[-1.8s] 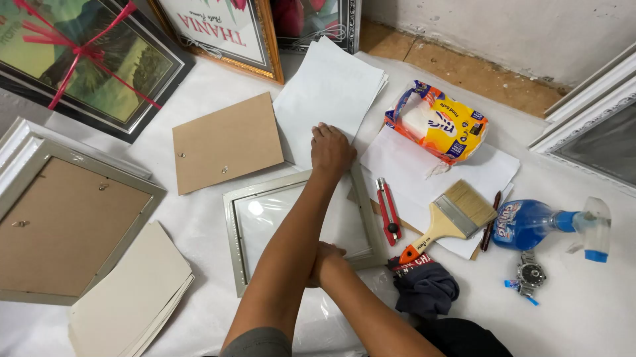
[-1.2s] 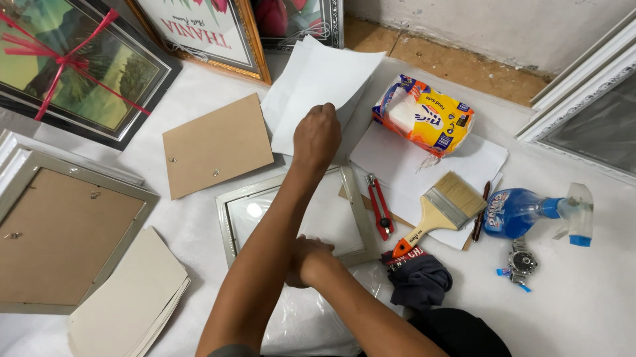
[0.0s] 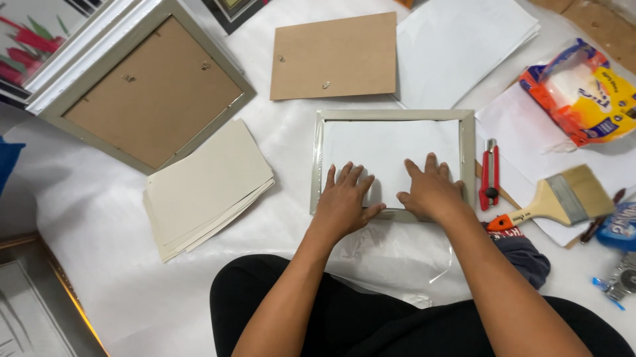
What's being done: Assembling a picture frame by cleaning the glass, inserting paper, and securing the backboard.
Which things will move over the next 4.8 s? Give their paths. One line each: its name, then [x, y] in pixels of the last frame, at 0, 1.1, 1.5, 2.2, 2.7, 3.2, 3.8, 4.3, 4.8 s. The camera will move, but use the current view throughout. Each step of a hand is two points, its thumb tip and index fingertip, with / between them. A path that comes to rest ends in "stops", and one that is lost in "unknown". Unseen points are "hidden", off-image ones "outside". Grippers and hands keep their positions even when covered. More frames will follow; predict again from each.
clear plastic sheet: [388, 253] [388, 253] [388, 253] [388, 253] [388, 253] [389, 248] [372, 229] [405, 189] [386, 172]
left hand: [381, 207]/[372, 179] [325, 177]/[320, 154] [328, 179]/[327, 156] [330, 181]/[326, 158] [337, 181]/[326, 152] [407, 273]/[400, 277] [373, 189]/[377, 186] [396, 220]/[371, 168] [330, 159]/[328, 153]
right hand: [402, 193]/[410, 163] [405, 195]/[415, 157] [408, 194]/[417, 158] [407, 194]/[415, 157] [407, 189]/[419, 153] [406, 179]/[422, 141] [389, 199]/[389, 177] [429, 157]/[427, 159] [448, 145]/[440, 147]

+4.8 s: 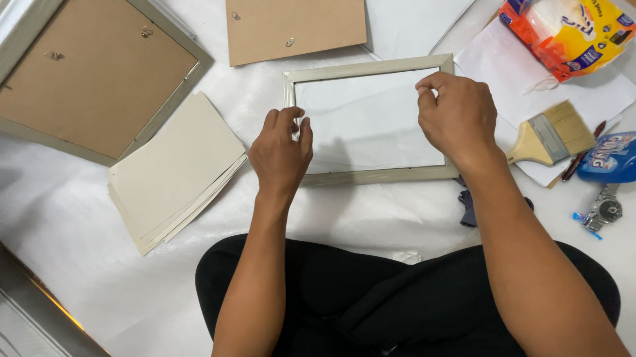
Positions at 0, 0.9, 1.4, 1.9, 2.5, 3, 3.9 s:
clear plastic sheet: [366, 129] [368, 126] [376, 119] [375, 128] [373, 130] [375, 132] [378, 120]
left hand: [301, 121]/[299, 113] [340, 137]/[322, 91] [388, 213]/[360, 164] [375, 201]/[361, 161] [328, 170]/[330, 162] [345, 173]/[340, 154] [379, 152]/[345, 108]
right hand: [431, 92]/[423, 95] [417, 115]/[416, 94] [396, 182]/[399, 187] [396, 173]/[398, 159] [441, 154]/[428, 149] [415, 167]/[416, 144] [389, 135]/[409, 105]

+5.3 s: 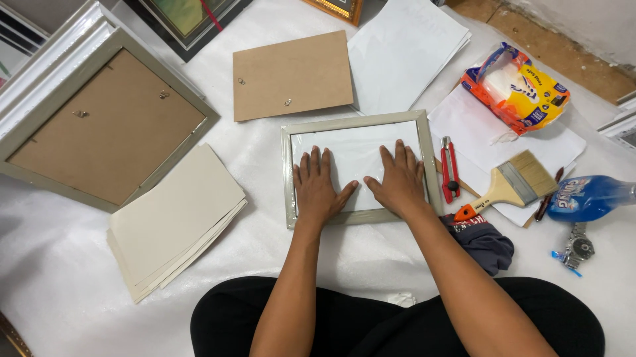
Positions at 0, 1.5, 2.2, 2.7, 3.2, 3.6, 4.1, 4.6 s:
clear plastic sheet: [356, 165] [355, 178] stops
brown backboard with hangers: [292, 77] [292, 93] [349, 183] [365, 212] [372, 215] [371, 213] stops
left hand: [358, 182]/[327, 152] [288, 131]/[287, 125] [351, 225]/[350, 220] [376, 248]/[375, 249] [382, 252]/[384, 254] [380, 246]/[382, 249] [379, 248]/[381, 246] [375, 244]/[382, 242]
right hand: [367, 178]/[384, 150] [371, 158]/[380, 140] [384, 225]/[406, 174] [377, 226]/[376, 194] [358, 231]/[364, 204] [357, 234]/[363, 208] [362, 238]/[366, 210] [362, 234]/[368, 205]

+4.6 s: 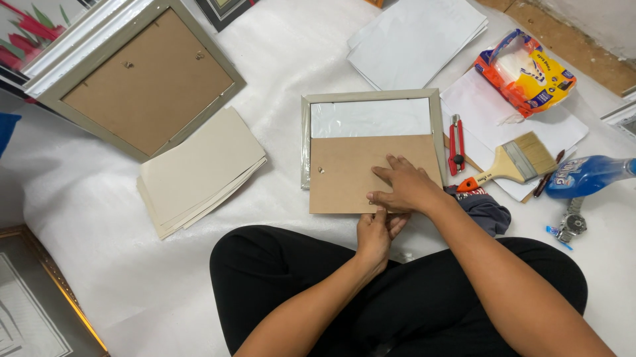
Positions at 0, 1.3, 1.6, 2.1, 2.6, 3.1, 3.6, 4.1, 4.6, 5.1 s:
brown backboard with hangers: [375, 175] [373, 168] [372, 163] [373, 160] [371, 154] [373, 153] [372, 150] [372, 147] [372, 144] [371, 140]
left hand: [379, 206]/[385, 206] [389, 209]/[395, 212] [350, 206]/[358, 182] [339, 198]/[351, 171] [339, 190]/[349, 167] [348, 198]/[326, 156] [347, 193]/[317, 159] [342, 188]/[315, 160] [343, 185]/[311, 164] [345, 183]/[316, 170]
right hand: [367, 194]/[375, 171] [386, 194]/[387, 165] [398, 210]/[384, 167] [407, 195]/[384, 166] [405, 189]/[384, 165] [413, 187]/[439, 149] [412, 187]/[421, 150] [417, 183]/[427, 149] [424, 179]/[442, 153] [424, 175]/[438, 157]

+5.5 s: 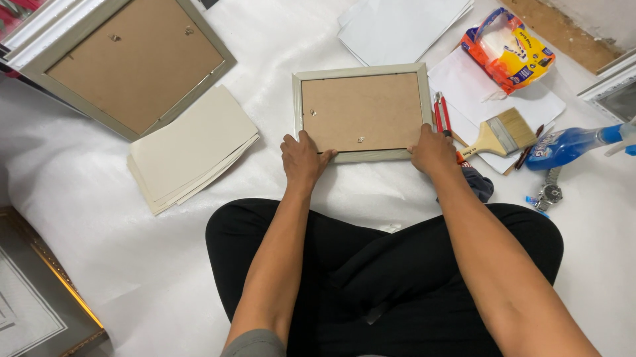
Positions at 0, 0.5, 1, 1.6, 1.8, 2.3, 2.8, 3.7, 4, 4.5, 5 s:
brown backboard with hangers: [362, 112] [361, 113] [359, 112] [359, 114] [357, 124] [358, 124] [358, 123] [360, 124] [360, 124] [360, 123] [358, 119]
left hand: [335, 154]/[307, 143] [332, 154]/[303, 139] [336, 151]/[309, 133] [327, 147]/[292, 134] [318, 146]/[288, 145] [336, 153]/[314, 131] [341, 154]/[312, 128] [329, 148]/[302, 121] [332, 151]/[304, 122] [329, 161]/[306, 126] [331, 141]/[323, 110]
right hand: [413, 147]/[425, 136] [412, 147]/[424, 139] [410, 147]/[423, 130] [406, 148]/[426, 127] [401, 155]/[428, 134] [389, 157]/[397, 138] [383, 147]/[398, 129] [404, 148]/[419, 122] [398, 151]/[416, 118] [394, 164]/[402, 128] [398, 152]/[399, 123]

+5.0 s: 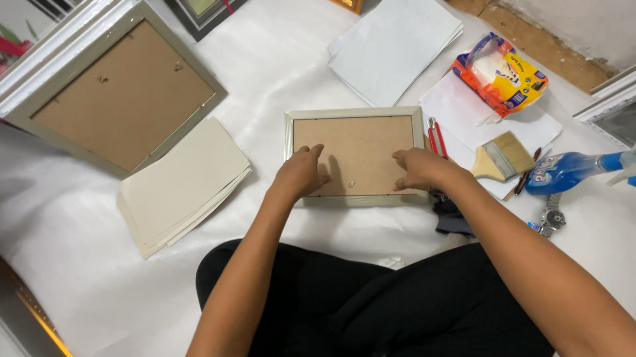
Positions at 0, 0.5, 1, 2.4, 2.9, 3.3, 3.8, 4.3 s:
wide paintbrush with orange-tipped handle: [498, 160] [498, 160] [498, 160] [319, 186] [436, 153] [401, 168] [311, 199] [313, 134]
left hand: [328, 181]/[319, 149] [325, 150]/[311, 117] [332, 146]/[316, 118] [316, 227]/[286, 162] [314, 227]/[284, 163] [311, 225]/[281, 161] stops
right hand: [397, 190]/[397, 158] [390, 156]/[397, 110] [388, 158]/[394, 115] [326, 181]/[322, 172] [442, 150]/[438, 142] [411, 164]/[404, 160] [312, 186]/[312, 184] [311, 120]/[320, 129]

